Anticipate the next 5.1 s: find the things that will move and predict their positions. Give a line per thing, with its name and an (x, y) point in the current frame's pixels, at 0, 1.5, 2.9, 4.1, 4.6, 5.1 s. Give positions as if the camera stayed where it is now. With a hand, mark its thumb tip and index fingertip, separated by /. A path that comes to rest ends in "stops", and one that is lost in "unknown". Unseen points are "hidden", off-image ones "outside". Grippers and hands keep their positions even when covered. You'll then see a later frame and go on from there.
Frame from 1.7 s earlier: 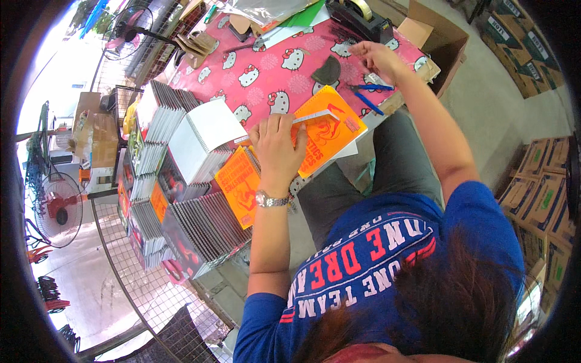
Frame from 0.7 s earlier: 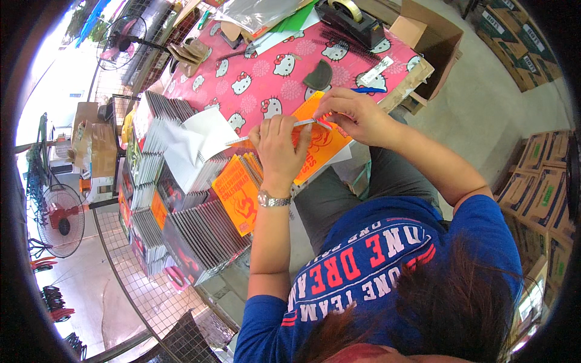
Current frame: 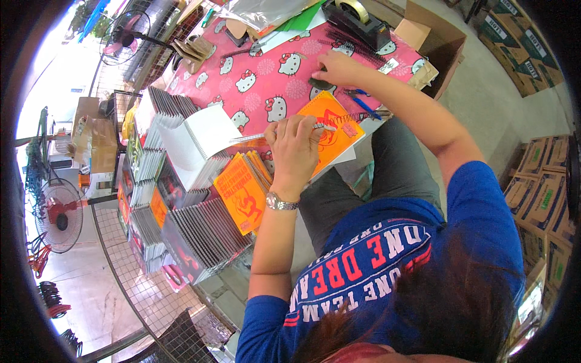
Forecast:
blue-handled pliers: (362, 101) (362, 101) (362, 101) (280, 160) (259, 183) (361, 93)
dark green rubber pad: (320, 82) (313, 125) (269, 124) hidden hidden (302, 89)
orange gymnastics notebook: (286, 138) (284, 146) (287, 140) (276, 132) (275, 122) (242, 195)
black spiral coil: (350, 118) (328, 134) (310, 130) (273, 113) (269, 110) hidden
left hand: (319, 130)/(310, 119) (320, 145)/(295, 137) (270, 148)/(253, 144) (252, 148)/(247, 143) (257, 155)/(252, 149) (238, 225)/(232, 224)
right hand: (315, 79)/(316, 65) (327, 129)/(309, 126) (275, 127)/(256, 133) (317, 147)/(306, 117) (285, 180)/(270, 156) (364, 93)/(364, 76)

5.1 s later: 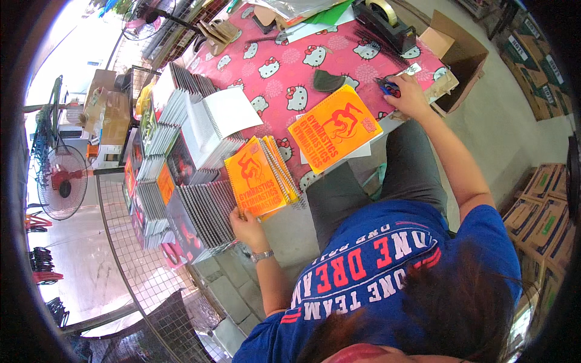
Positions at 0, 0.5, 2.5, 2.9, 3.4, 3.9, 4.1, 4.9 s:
blue-handled pliers: (389, 87) (402, 73) stops
dark green rubber pad: (327, 81) (327, 81) (327, 81) (313, 77) (350, 122) (357, 122) (351, 123) (327, 111)
orange gymnastics notebook: (335, 129) (337, 124) (338, 128) (309, 133) (325, 126) (323, 126) (322, 127) (310, 123)
black spiral coil: hidden hidden (371, 129) (358, 130) (374, 141) (354, 140) (365, 140) (332, 131)
left hand: (244, 209)/(238, 207) (322, 108)/(321, 101) (347, 135)/(341, 124) (335, 143)/(315, 135) (340, 146)/(325, 131) (338, 144)/(322, 129) (339, 143)/(321, 128) (313, 133)/(296, 123)
right hand: (385, 93)/(387, 76) (373, 45)/(375, 44) (336, 86)/(332, 79) (314, 90)/(319, 74) (369, 130)/(349, 121) (378, 118)/(341, 118) (375, 119)/(336, 119) (346, 106)/(310, 111)

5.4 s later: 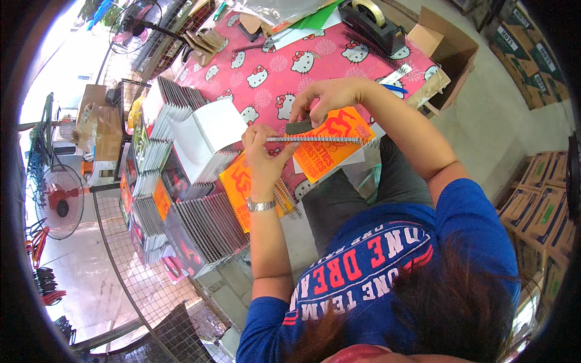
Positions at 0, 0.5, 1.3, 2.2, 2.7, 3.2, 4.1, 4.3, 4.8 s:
blue-handled pliers: (392, 88) (392, 88) (384, 97) (296, 166) (308, 177) (378, 95) stops
dark green rubber pad: (301, 126) (295, 115) (336, 78) stops
orange gymnastics notebook: (309, 143) (310, 141) (306, 116) (310, 116) (310, 121) (252, 197) hidden hidden hidden
stack of orange spiral notebooks: (256, 191) (256, 191) (256, 191) (256, 191) (256, 191) (256, 191) (231, 177) (272, 128) (327, 115)
black spiral coil: (322, 140) (323, 136) (291, 104) (295, 111) (297, 115) hidden hidden hidden hidden
left hand: (292, 143)/(275, 134) (285, 140)/(273, 134) (276, 139)/(269, 134) (274, 154)/(274, 146) (275, 159)/(275, 150) (234, 158)/(222, 146) (223, 191)/(202, 175) (268, 162)/(238, 141) (325, 136)/(303, 116)
right hand: (318, 128)/(295, 124) (312, 108)/(279, 116) (387, 108)/(384, 89) (316, 176)/(293, 149) (314, 184)/(299, 163) (346, 107)/(346, 84) (260, 182)/(258, 130) (308, 144)/(296, 66) (352, 132)/(347, 73)

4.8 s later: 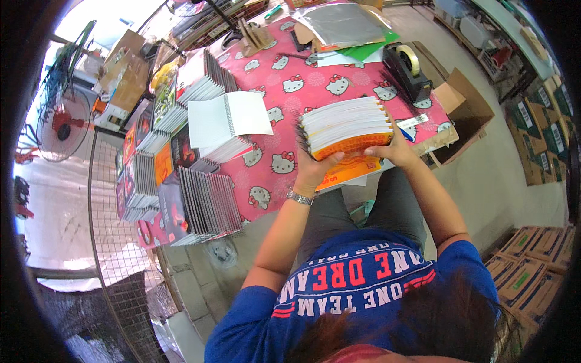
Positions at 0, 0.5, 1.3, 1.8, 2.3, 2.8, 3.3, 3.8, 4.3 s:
stack of orange spiral notebooks: (347, 134) (283, 133) (167, 206) stops
orange gymnastics notebook: (349, 171) (349, 171) (349, 171) (349, 171) (349, 171) (349, 171) (349, 171) (338, 156) (318, 156)
black spiral coil: hidden hidden hidden hidden hidden hidden hidden (395, 146) (380, 150)
left hand: (339, 152)/(325, 129) (274, 145)/(259, 129) (152, 202)/(163, 208) (99, 307)/(82, 253) outside/(158, 342) (146, 241)/(138, 245) (156, 231)/(169, 248) (338, 138)/(336, 127) (313, 153)/(316, 145)
right hand: (363, 154)/(373, 105) (304, 144)/(300, 108) (159, 192)/(170, 201) (363, 73)/(362, 74) (378, 94)/(385, 83) (395, 67)/(391, 63) (390, 84)/(388, 84) (395, 123)/(391, 127) (369, 150)/(362, 139)

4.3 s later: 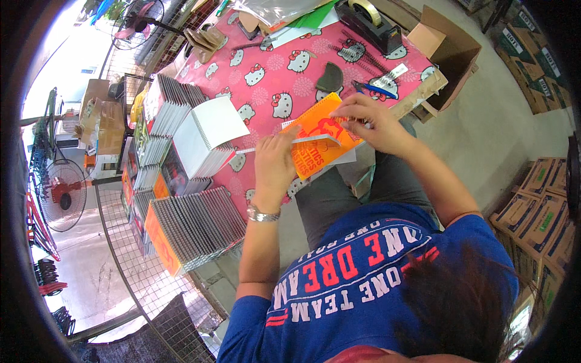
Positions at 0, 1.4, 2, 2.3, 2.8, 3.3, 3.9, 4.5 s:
dark green rubber pad: (330, 78) (330, 78) (330, 78) (327, 80) (332, 136) (327, 133) (309, 122) (289, 131)
black spiral coil: (359, 123) (333, 127) (345, 130) (351, 131) (344, 151) (345, 153) (348, 147) (337, 141)
left hand: (288, 145)/(289, 136) (319, 135)/(311, 128) (319, 138)/(315, 127) (322, 144)/(316, 134) (315, 155)/(299, 146) (312, 156)/(297, 145) (311, 150)/(291, 134) (294, 148)/(278, 139)
right hand: (346, 126)/(334, 116) (337, 131)/(320, 122) (331, 135)/(325, 114) (323, 88)/(324, 75) (335, 145)/(329, 142) (321, 143)/(314, 140) (304, 131)/(304, 132) (292, 139)/(293, 135)

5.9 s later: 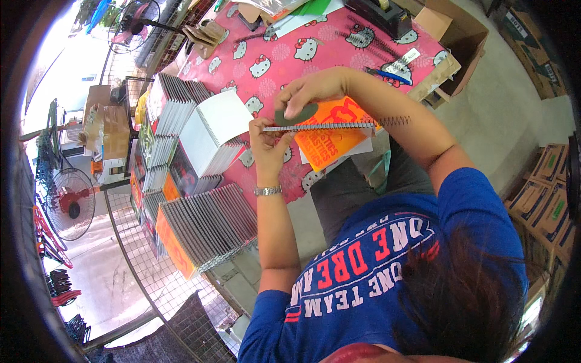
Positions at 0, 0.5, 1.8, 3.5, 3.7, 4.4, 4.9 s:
blue-handled pliers: (386, 75) (386, 75) (296, 171) (382, 104) stops
dark green rubber pad: (295, 114) (290, 98) (313, 60) stops
orange gymnastics notebook: (316, 130) (313, 123) (313, 120) (270, 180) stops
orange gymnastics notebook: (333, 139) (333, 139) (333, 139) (298, 137) (307, 136) (303, 132) (296, 134)
black spiral coil: (339, 125) (324, 114) (301, 109) hidden hidden hidden hidden
black spiral coil: hidden hidden hidden (340, 85) (333, 101) (331, 101) (326, 96)
left hand: (292, 134)/(273, 122) (284, 132)/(260, 124) (281, 151)/(278, 149) (296, 128)/(293, 122) (312, 124)/(299, 118) (313, 123)/(299, 125) (317, 110)/(303, 109)
right hand: (288, 103)/(277, 115) (294, 112)/(293, 98) (309, 180)/(295, 152) (339, 83)/(327, 80) (337, 108)/(326, 102) (338, 100)/(323, 101) (334, 103)/(318, 96)

